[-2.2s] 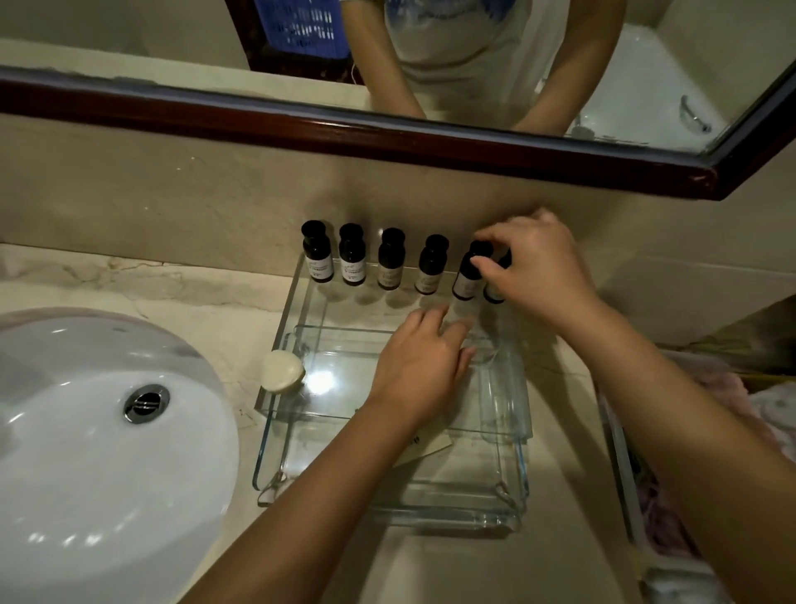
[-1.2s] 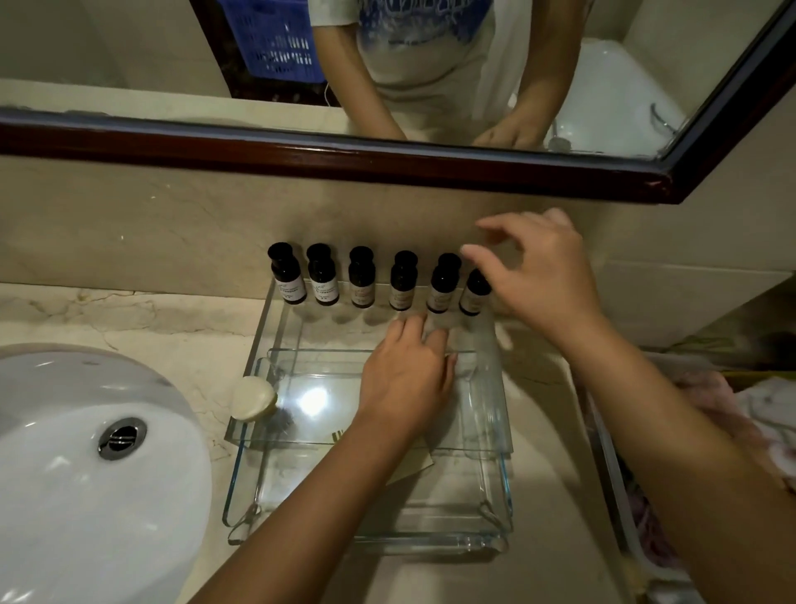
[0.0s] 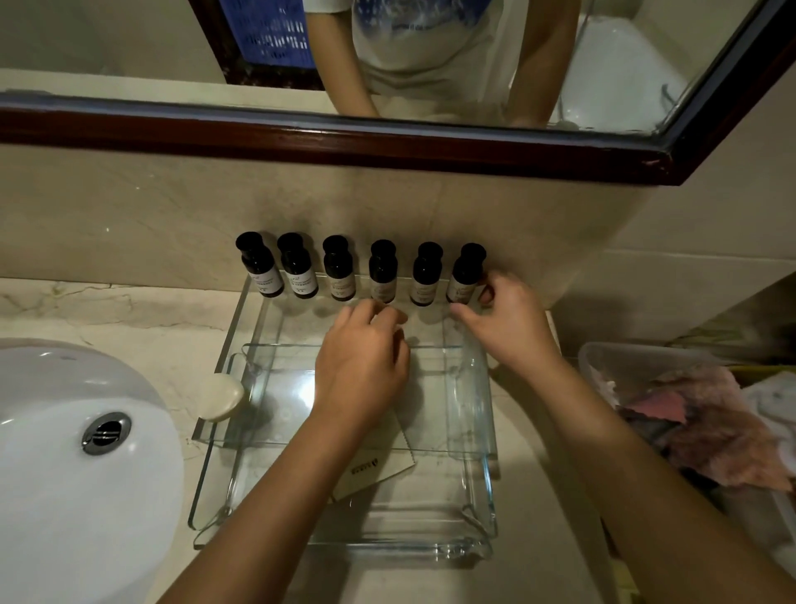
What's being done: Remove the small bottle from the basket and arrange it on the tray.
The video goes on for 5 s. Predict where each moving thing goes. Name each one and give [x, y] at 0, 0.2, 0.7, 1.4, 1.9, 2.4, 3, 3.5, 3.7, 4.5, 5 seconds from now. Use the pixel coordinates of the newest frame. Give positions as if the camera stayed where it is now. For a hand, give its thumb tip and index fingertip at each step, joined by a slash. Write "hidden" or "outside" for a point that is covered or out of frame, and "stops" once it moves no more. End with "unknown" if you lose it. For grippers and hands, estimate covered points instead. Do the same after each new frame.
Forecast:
left hand: [399, 330]/[399, 310] [388, 326]/[388, 294] [393, 326]/[391, 287] [393, 320]/[393, 282] [420, 335]/[419, 312] [425, 346]/[423, 314] [433, 364]/[430, 341] [448, 345]/[442, 336] [445, 349]/[438, 335] [395, 418]/[404, 387] outside/[73, 517]
right hand: [450, 300]/[473, 294] [460, 291]/[488, 254] [373, 250]/[363, 216] [373, 251]/[365, 218] [427, 256]/[423, 220] [423, 251]/[417, 220] [460, 268]/[482, 235] [446, 292]/[475, 261] [445, 293]/[467, 267] [476, 327]/[511, 288] [346, 468]/[360, 384]

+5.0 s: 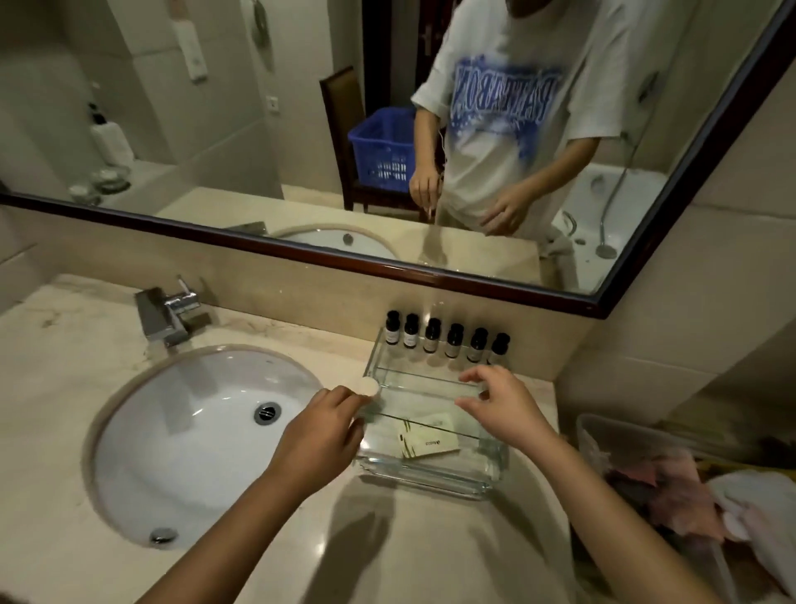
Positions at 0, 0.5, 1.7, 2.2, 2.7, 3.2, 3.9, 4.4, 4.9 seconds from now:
left hand: [360, 414]/[369, 392] outside unknown
right hand: [451, 392]/[455, 372] outside/[24, 560] unknown

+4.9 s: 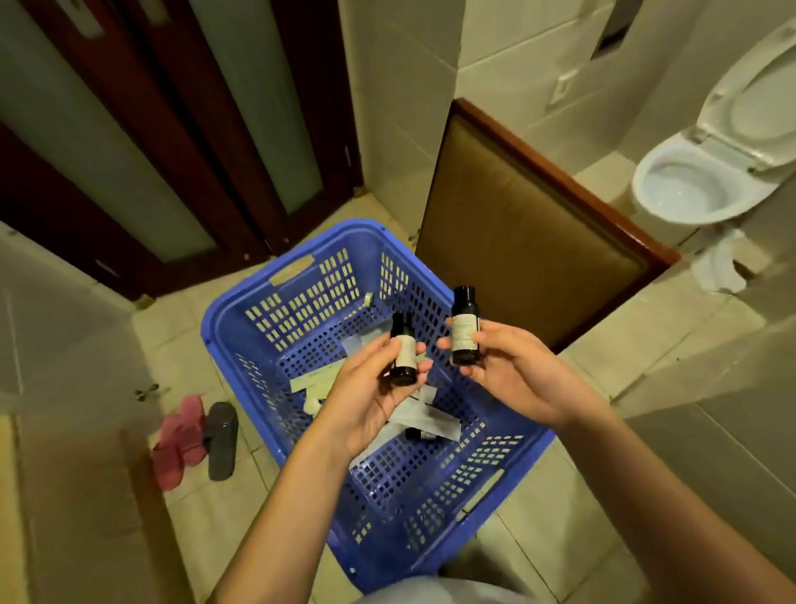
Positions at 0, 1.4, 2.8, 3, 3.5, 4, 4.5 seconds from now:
small dark bottle with beige label: [404, 350] outside hidden hidden hidden hidden hidden
small dark bottle with beige label: [465, 326] outside hidden hidden hidden hidden hidden
left hand: [403, 340]/[416, 336] outside unknown
right hand: [468, 335]/[447, 323] outside unknown

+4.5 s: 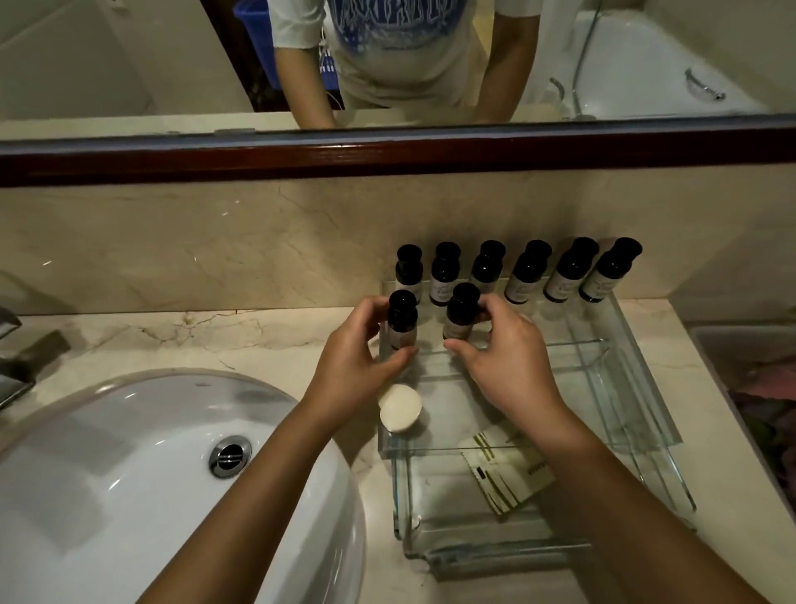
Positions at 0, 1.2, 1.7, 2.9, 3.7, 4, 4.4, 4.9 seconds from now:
small dark bottle with beige label: [402, 324] [409, 309] stops
small dark bottle with beige label: [460, 316] [448, 307] stops
left hand: [417, 346]/[407, 306] [420, 328]/[404, 304] [418, 326]/[405, 301] [416, 329]/[406, 302] [418, 326]/[406, 301] [412, 337]/[391, 300] [378, 415]/[372, 387] [414, 352]/[390, 316]
right hand: [444, 336]/[463, 300] [439, 327]/[450, 297] [427, 327]/[460, 300] [433, 322]/[452, 317] [435, 322]/[453, 314] [450, 335]/[476, 301] [522, 360]/[533, 335] [430, 331]/[464, 313]

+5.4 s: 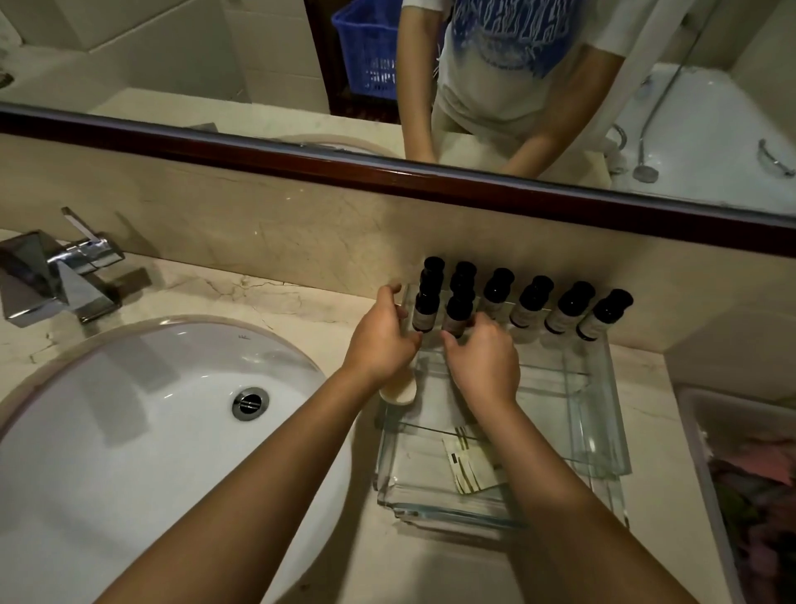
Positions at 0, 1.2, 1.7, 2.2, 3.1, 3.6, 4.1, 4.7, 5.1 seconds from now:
small dark bottle with beige label: [425, 308] [352, 466] hidden hidden hidden hidden hidden hidden hidden
small dark bottle with beige label: [456, 314] [415, 482] hidden hidden hidden hidden hidden hidden hidden
left hand: [421, 325]/[398, 276] outside unknown
right hand: [446, 327]/[468, 326] outside/[97, 535] unknown

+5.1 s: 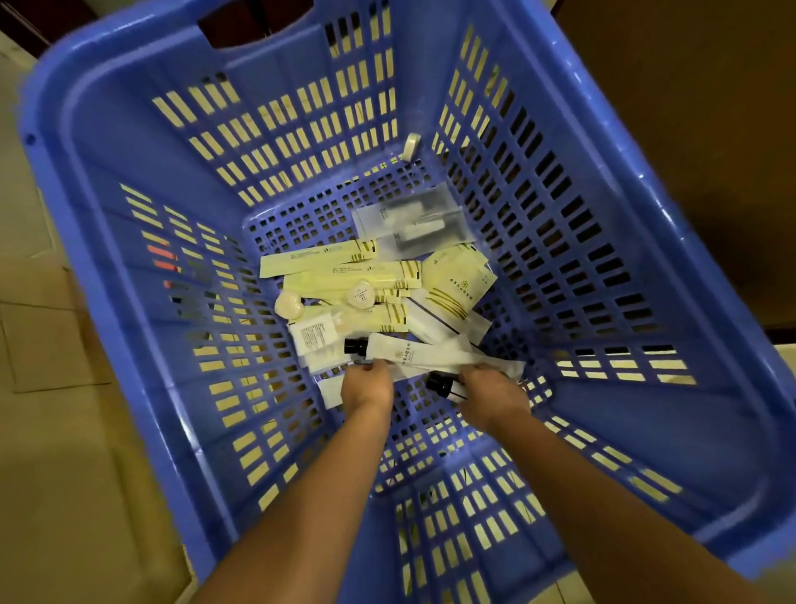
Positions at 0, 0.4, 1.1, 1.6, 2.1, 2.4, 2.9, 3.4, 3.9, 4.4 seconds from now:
small dark bottle with beige label: [363, 347] [366, 347] [372, 358] [388, 338] hidden hidden hidden hidden hidden hidden
small dark bottle with white label: [450, 387] [445, 393] [440, 376] [447, 355] hidden hidden hidden hidden hidden hidden
left hand: [377, 359]/[381, 371] [372, 338]/[366, 359] [370, 344]/[371, 366] [395, 330]/[388, 339] unknown
right hand: [464, 398]/[464, 377] [457, 403]/[457, 391] [432, 390]/[445, 377] [427, 370]/[456, 366] unknown

